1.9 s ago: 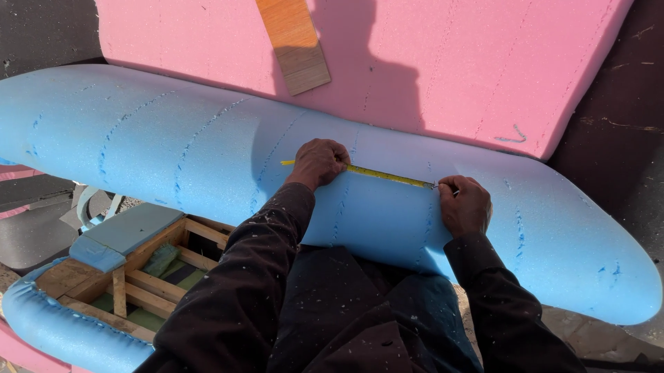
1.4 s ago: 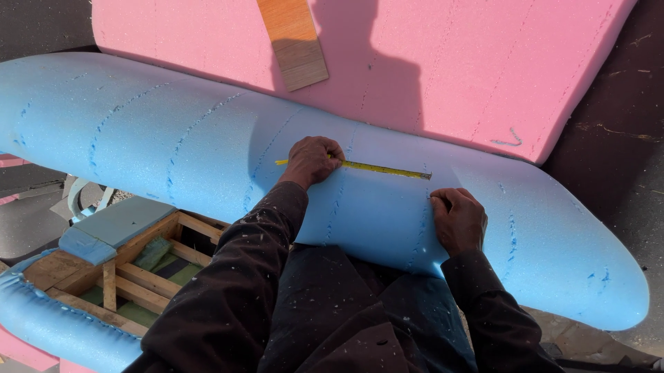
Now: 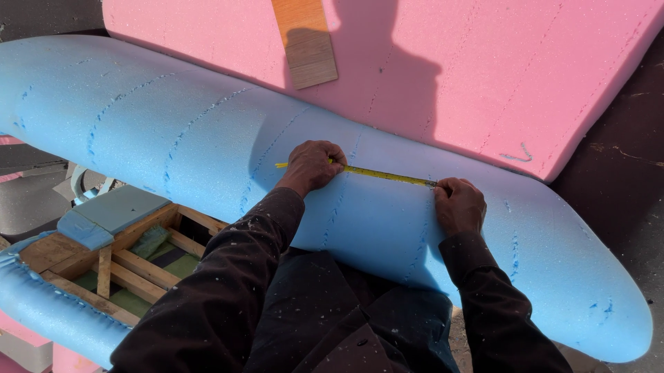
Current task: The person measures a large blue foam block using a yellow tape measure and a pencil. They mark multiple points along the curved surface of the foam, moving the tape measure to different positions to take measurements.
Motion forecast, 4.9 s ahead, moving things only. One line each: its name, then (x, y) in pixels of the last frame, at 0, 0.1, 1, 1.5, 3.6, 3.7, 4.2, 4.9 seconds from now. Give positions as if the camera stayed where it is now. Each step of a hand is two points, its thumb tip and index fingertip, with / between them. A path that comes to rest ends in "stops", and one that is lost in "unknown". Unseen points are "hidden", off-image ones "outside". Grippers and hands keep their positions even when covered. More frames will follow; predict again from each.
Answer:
yellow tape measure: (367, 172) (367, 173) (367, 171) (366, 172) (369, 134) stops
small metal marking nail: (435, 185) hidden hidden hidden (448, 183) (441, 162) (426, 161) (423, 156)
left hand: (342, 166)/(343, 167) (342, 166)/(343, 167) (341, 164)/(342, 167) (339, 165)/(341, 167) (352, 128)/(354, 131) stops
right hand: (441, 190)/(437, 188) (439, 199)/(435, 195) (438, 208)/(436, 206) (433, 207)/(432, 203) (452, 172)/(452, 172) (446, 164)/(444, 164) (433, 157)/(430, 161) (430, 155)/(425, 158)

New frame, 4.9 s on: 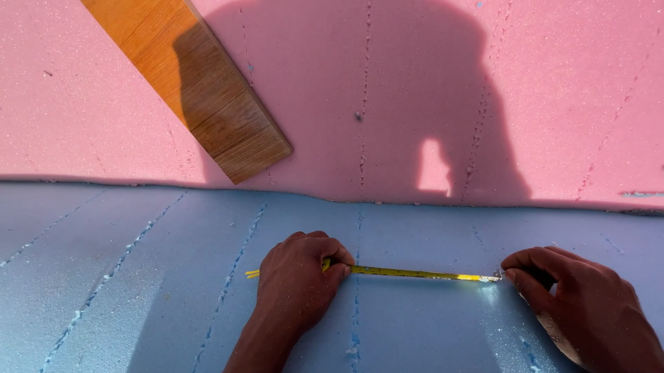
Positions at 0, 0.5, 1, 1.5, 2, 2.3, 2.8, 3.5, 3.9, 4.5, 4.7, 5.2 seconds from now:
yellow tape measure: (386, 271) (384, 271) (385, 272) (383, 270) (384, 253) (380, 248) (380, 246) (380, 248) (380, 246) (380, 248) (380, 234) (379, 208)
small metal marking nail: (501, 273) (513, 303) (522, 329) (535, 361) (526, 302) (514, 268) (492, 249) (488, 250) (499, 281) (472, 221) (484, 218) (487, 212)
left hand: (345, 267)/(354, 267) (345, 267)/(353, 268) (346, 267)/(354, 266) (345, 264)/(354, 266) (345, 253)/(354, 255) (343, 245)/(351, 248) (344, 243)/(349, 245) (346, 245)/(351, 247) (345, 243)/(351, 244) (343, 244)/(352, 245) (344, 230)/(350, 232) (347, 208)/(349, 208)
right hand: (516, 273)/(505, 273) (526, 299)/(517, 295) (530, 324)/(523, 319) (541, 357)/(537, 360) (539, 304)/(533, 303) (526, 266)/(519, 264) (510, 248)/(503, 250) (502, 252)/(497, 256) (512, 278)/(505, 283) (488, 221)/(487, 225) (498, 215)/(492, 223) (499, 207)/(493, 215)

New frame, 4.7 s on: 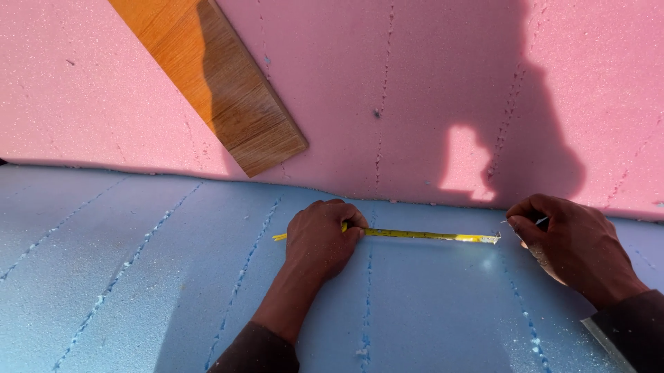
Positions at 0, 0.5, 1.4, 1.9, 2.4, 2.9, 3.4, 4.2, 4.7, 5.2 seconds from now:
yellow tape measure: (395, 233) (395, 206) (397, 207) (397, 207) (396, 206) (397, 207) (397, 204) (398, 204) (397, 203) (417, 210)
small metal marking nail: (504, 221) (508, 215) (488, 209) (483, 211) (485, 209) (491, 208) (497, 230) (525, 290) (519, 289) (537, 326)
left hand: (359, 227)/(365, 229) (363, 204)/(364, 204) (363, 205)/(367, 203) (364, 204)/(367, 204) (365, 206)/(368, 204) (363, 205)/(368, 204) (366, 203)/(366, 202) (368, 202)/(367, 201) (365, 202)/(366, 200) (380, 207)/(382, 206)
right hand: (520, 219)/(513, 227) (521, 211)/(514, 219) (500, 210)/(495, 213) (499, 212)/(493, 217) (499, 212)/(495, 213) (504, 211)/(500, 214) (511, 229)/(506, 232) (538, 306)/(531, 299) (535, 293)/(527, 300) unknown

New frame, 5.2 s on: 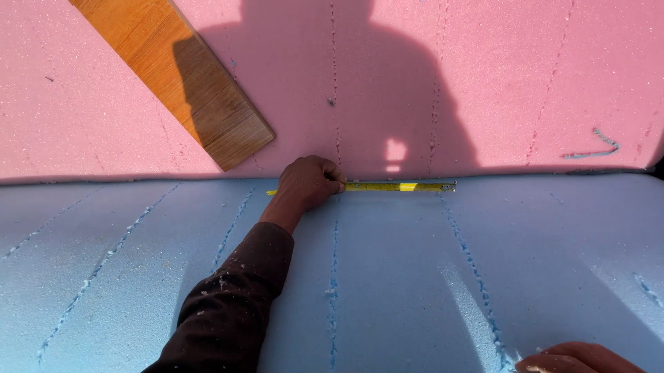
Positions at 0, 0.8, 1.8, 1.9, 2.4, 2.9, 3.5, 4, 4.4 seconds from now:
yellow tape measure: (371, 186) (391, 249) outside outside (544, 365) (538, 351) (543, 319) (626, 286) (600, 259)
small metal marking nail: (467, 259) (494, 310) outside outside outside outside outside outside outside
left hand: (340, 187)/(342, 187) (333, 268)/(341, 278) (486, 369)/outside (484, 369)/outside (485, 354)/(487, 364) (478, 337)/(483, 346) (480, 322)/(486, 325) (564, 324)/(574, 326) (545, 276)/(558, 283)

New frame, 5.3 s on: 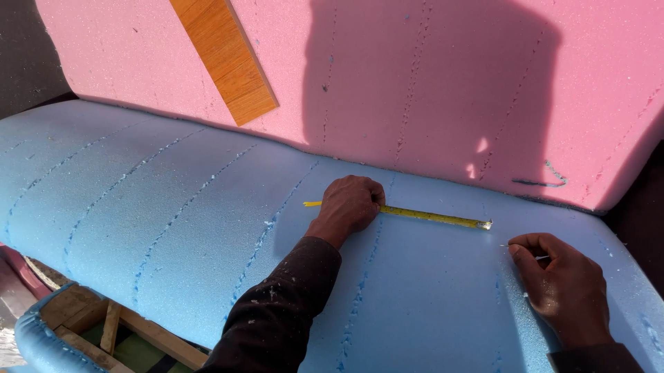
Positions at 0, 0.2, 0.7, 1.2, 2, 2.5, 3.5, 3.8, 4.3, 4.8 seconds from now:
yellow tape measure: (408, 212) (405, 212) (407, 213) (408, 190) (415, 184) (414, 186) (393, 176) (386, 189) (431, 271) (456, 240)
small metal marking nail: (505, 245) (496, 235) (493, 229) (493, 209) (482, 189) (487, 191) (499, 220) (490, 207) (494, 212) (498, 219)
left hand: (373, 204)/(381, 209) (372, 203)/(381, 209) (378, 206)/(382, 208) (379, 195)/(381, 196) (386, 187)/(390, 190) (385, 188)/(389, 190) (366, 185)/(372, 188) (368, 199)/(377, 207) (423, 277)/(429, 278) (444, 245)/(452, 238)
right hand: (518, 251)/(512, 252) (511, 239)/(501, 239) (505, 230)/(502, 232) (506, 214)/(503, 214) (492, 189)/(503, 189) (496, 198)/(499, 197) (511, 221)/(505, 218) (501, 208)/(497, 207) (512, 221)/(502, 220) (509, 221)/(504, 222)

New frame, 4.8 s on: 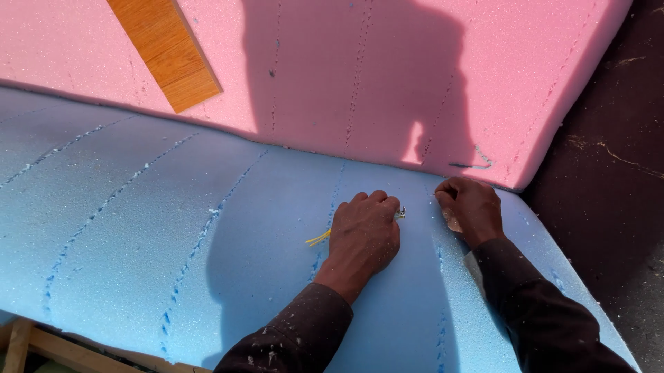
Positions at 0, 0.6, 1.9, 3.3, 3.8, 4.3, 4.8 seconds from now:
yellow tape measure: (398, 212) (399, 209) (398, 208) (444, 282) (464, 312) (472, 307) (440, 313)
small metal marking nail: (434, 194) (437, 208) (439, 257) (552, 350) (577, 355) (624, 337) (649, 346)
left hand: (387, 217)/(394, 212) (387, 219)/(394, 207) (390, 214)/(391, 215) (435, 269)/(445, 277) (457, 303)/(459, 310) (462, 306)/(463, 307) (456, 314)/(451, 314)
right hand: (443, 195)/(439, 197) (448, 208)/(443, 208) (453, 260)/(444, 262) (563, 367)/(557, 356) (590, 367)/(585, 358) (636, 348)/(627, 354) (661, 357)/(651, 356)

